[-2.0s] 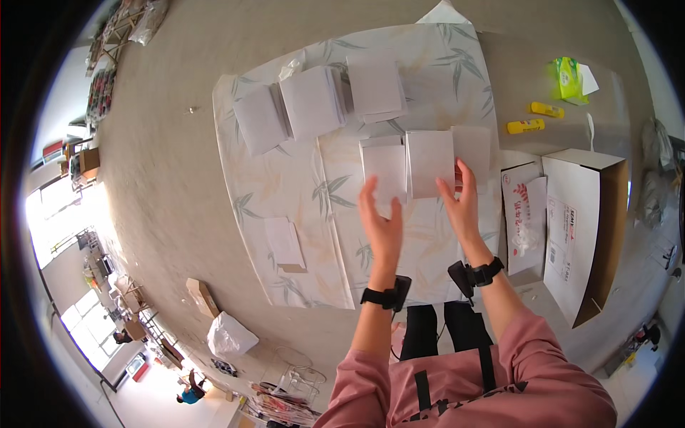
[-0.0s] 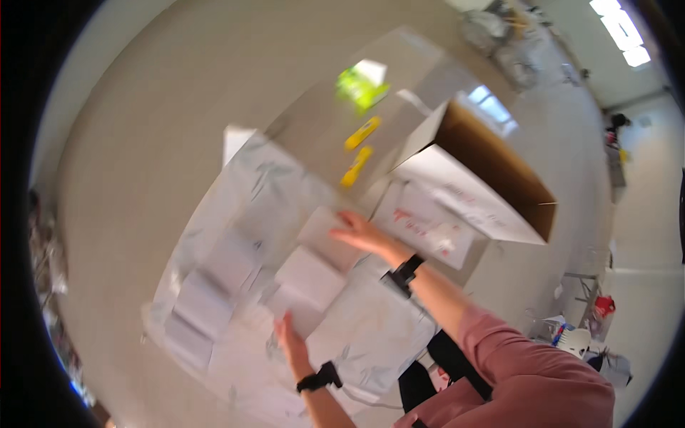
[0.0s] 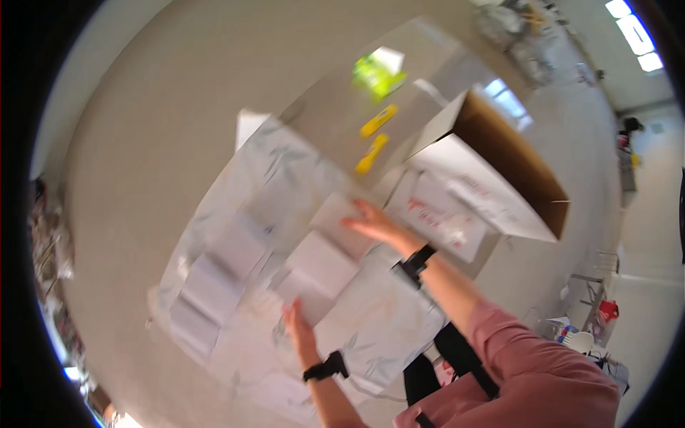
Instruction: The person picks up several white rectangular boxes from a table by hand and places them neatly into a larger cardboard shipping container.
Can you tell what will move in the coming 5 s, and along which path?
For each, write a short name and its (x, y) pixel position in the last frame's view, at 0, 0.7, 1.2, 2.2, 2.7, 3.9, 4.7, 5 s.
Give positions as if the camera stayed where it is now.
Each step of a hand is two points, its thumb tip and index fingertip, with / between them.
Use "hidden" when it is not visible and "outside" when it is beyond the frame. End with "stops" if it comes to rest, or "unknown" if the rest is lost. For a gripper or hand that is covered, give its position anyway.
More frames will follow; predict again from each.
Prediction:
flat white box: (342, 223) (342, 223) (342, 223) (342, 223) (342, 223) (388, 231) (509, 160) (464, 159)
left hand: (295, 305)/(290, 298) (309, 316)/(302, 310) (321, 346)/(313, 347) (416, 303)/(367, 312) (422, 297)/(376, 309) (429, 293)/(384, 305) (395, 272)/(376, 287) (399, 272)/(379, 288)
right hand: (344, 224)/(350, 204) (362, 241)/(367, 213) (505, 201)/(511, 175) (505, 215)/(498, 199) (514, 205)/(517, 183) (409, 245)/(399, 236) (516, 178)/(502, 173) (471, 175)/(461, 171)

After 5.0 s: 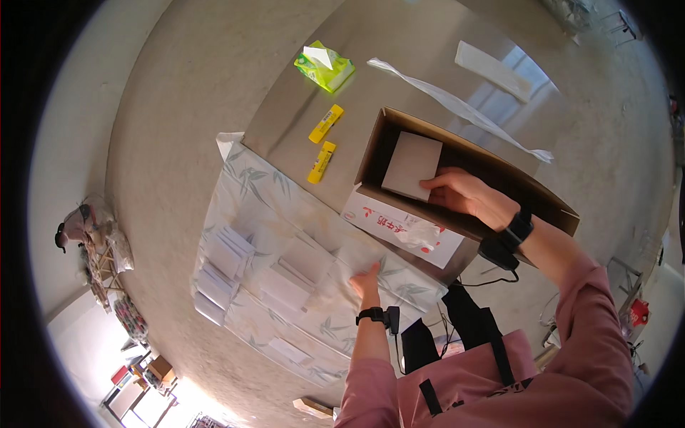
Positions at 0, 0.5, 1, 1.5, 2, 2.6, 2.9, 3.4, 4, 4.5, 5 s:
flat white box: (412, 166) (398, 162) (401, 160) (397, 159) (391, 159) hidden hidden hidden hidden hidden hidden
stack of white boxes: (306, 260) (306, 260) (306, 260) (306, 260) (306, 260) (306, 260) (306, 260) (306, 258) (307, 256) (300, 257) (324, 242)
left hand: (380, 263)/(363, 275) (381, 266)/(363, 278) (383, 266)/(364, 278) (382, 265)/(364, 278) (381, 263)/(363, 275) (340, 320)/(342, 313) (342, 297)/(335, 286) (342, 282)/(336, 277) (337, 278)/(334, 275) (336, 279)/(332, 272) (345, 308)/(340, 302)
right hand: (423, 184)/(419, 175) (406, 175)/(406, 167) (408, 164)/(409, 171) (405, 163)/(411, 167) (419, 174)/(418, 174) (336, 263)/(342, 255) (320, 247)/(328, 233) (320, 251)/(329, 241) (326, 248)/(334, 238) (319, 252)/(329, 239) (351, 231)/(352, 226)

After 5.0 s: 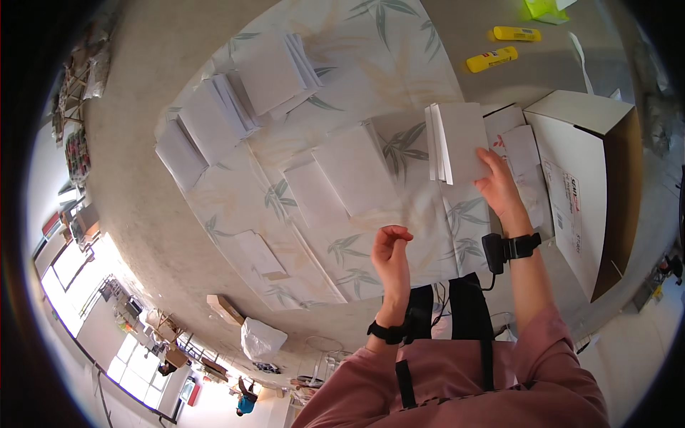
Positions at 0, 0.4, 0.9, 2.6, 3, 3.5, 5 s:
stack of white boxes: (458, 143) (464, 175) (455, 192) (419, 173) (459, 179) (457, 185) (458, 186)
left hand: (404, 239)/(403, 227) (429, 203)/(413, 172) (432, 214)/(410, 180) (436, 189)/(392, 161) (474, 198)/(435, 171) (451, 202)/(422, 180) (435, 203)/(422, 183)
right hand: (482, 152)/(473, 146) (492, 181)/(478, 164) (479, 186)/(470, 165) (465, 166)/(453, 146) (489, 180)/(484, 159) (504, 170)/(482, 161) (491, 198)/(494, 191)

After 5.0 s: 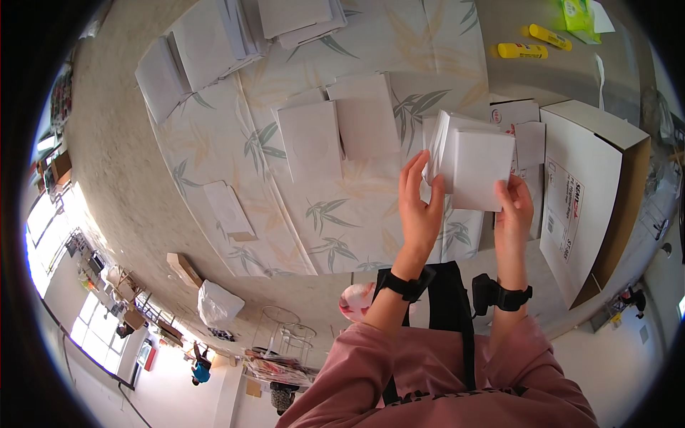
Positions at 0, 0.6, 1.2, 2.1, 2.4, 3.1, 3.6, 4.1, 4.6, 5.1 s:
stack of white boxes: (473, 163) (470, 158) (469, 158) (461, 164) (467, 167) (530, 179) (565, 193) (567, 203) stops
left hand: (438, 177)/(428, 154) (429, 183)/(431, 161) (446, 156)/(426, 136) (441, 166)/(424, 141) (448, 164)/(432, 141) (507, 158)/(501, 141) (514, 216)/(522, 160) (528, 221)/(532, 168) (534, 216)/(526, 167) (541, 220)/(527, 166)
right hand: (497, 184)/(499, 178) (494, 177)/(495, 169) (507, 152)/(479, 146) (493, 155)/(472, 148) (502, 164)/(480, 152) (563, 196)/(539, 172) (602, 217)/(574, 176) (604, 229)/(578, 187) stops

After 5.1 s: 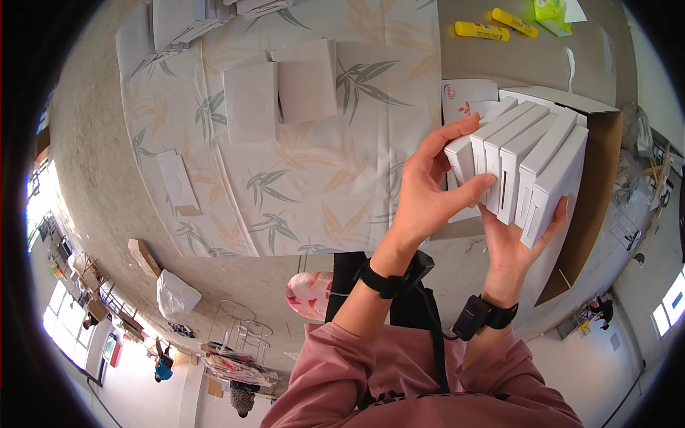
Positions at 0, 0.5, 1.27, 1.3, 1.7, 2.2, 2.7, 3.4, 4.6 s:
stack of white boxes: (520, 168) (520, 168) (512, 158) (509, 158) (497, 231) (578, 245) (578, 202) (571, 217) (585, 174)
left hand: (491, 180)/(473, 123) (507, 195)/(473, 123) (506, 240)/(441, 117) (504, 242)/(436, 117) (487, 313)/(442, 182) (547, 209)/(562, 187) (532, 209)/(554, 187) (537, 196)/(557, 168) (551, 192)/(561, 173)
right hand: (568, 201)/(537, 162) (567, 201)/(535, 162) (556, 208)/(530, 174) (552, 209)/(527, 174) (525, 294)/(498, 249) (603, 275)/(578, 245) (604, 231)/(579, 200) (599, 251)/(578, 220) (605, 205)/(584, 181)

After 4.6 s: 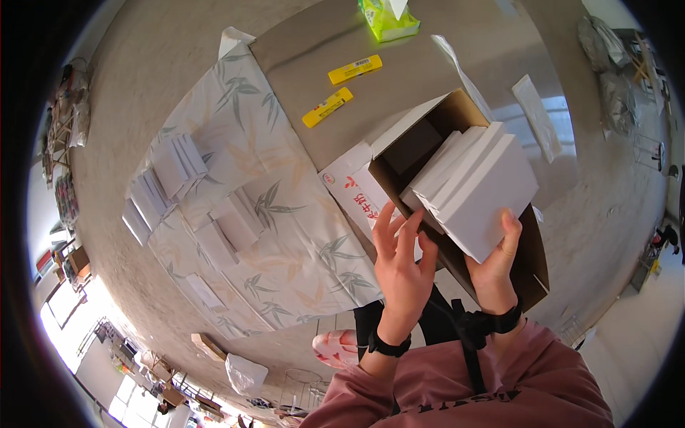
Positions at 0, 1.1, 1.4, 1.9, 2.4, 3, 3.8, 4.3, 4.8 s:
stack of white boxes: (473, 187) (430, 286) (434, 294) (470, 205) (466, 180) (437, 161) (419, 146) (420, 139) hidden
pair of white boxes: hidden (383, 241) (385, 241) (342, 254) (433, 309) (445, 294) (449, 284) (438, 266) (450, 169)
left hand: (421, 235)/(419, 215) (389, 299)/(383, 235) (388, 285)/(383, 239) (334, 275)/(334, 241) (407, 333)/(427, 284) (414, 319)/(450, 274) (421, 308)/(452, 268) (421, 294)/(429, 245) (413, 214)/(386, 186)
right hand: (511, 212)/(485, 190) (441, 327)/(460, 258) (456, 321)/(457, 261) (512, 223)/(494, 198) (502, 181)/(480, 169) (448, 162)/(436, 155) (413, 163)/(417, 148) (474, 201)/(454, 183) (480, 171)/(464, 165)

